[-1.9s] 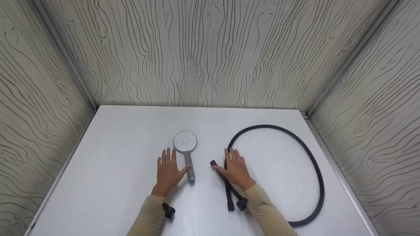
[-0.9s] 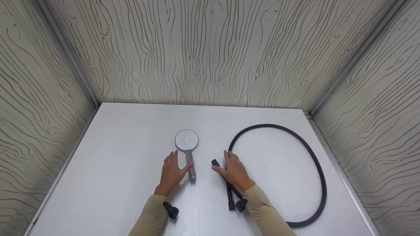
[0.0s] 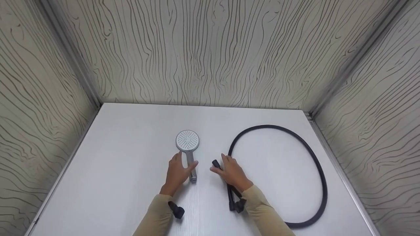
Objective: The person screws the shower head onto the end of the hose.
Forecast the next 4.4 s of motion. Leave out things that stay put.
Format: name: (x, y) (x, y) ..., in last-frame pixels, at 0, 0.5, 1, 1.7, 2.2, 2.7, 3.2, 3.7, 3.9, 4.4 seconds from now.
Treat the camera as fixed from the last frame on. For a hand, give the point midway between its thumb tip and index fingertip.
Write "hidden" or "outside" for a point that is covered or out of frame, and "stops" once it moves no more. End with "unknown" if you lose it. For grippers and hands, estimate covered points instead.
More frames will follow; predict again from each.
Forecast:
left hand: (194, 162) (197, 162) (198, 163) (199, 166) (200, 167) (197, 169) (195, 172) (196, 172) stops
right hand: (222, 167) (220, 167) (219, 168) (217, 169) (219, 173) stops

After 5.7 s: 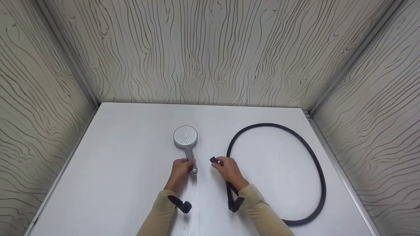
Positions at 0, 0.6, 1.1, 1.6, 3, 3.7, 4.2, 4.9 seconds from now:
chrome shower head: (186, 141) (184, 135) (183, 133) (181, 131) (174, 125) (172, 124) (166, 124) (168, 124)
left hand: (199, 167) (198, 162) (199, 160) (199, 158) (199, 151) stops
right hand: (218, 169) (220, 169) (220, 167) (219, 166) (215, 162) (213, 164) (211, 166) (208, 166)

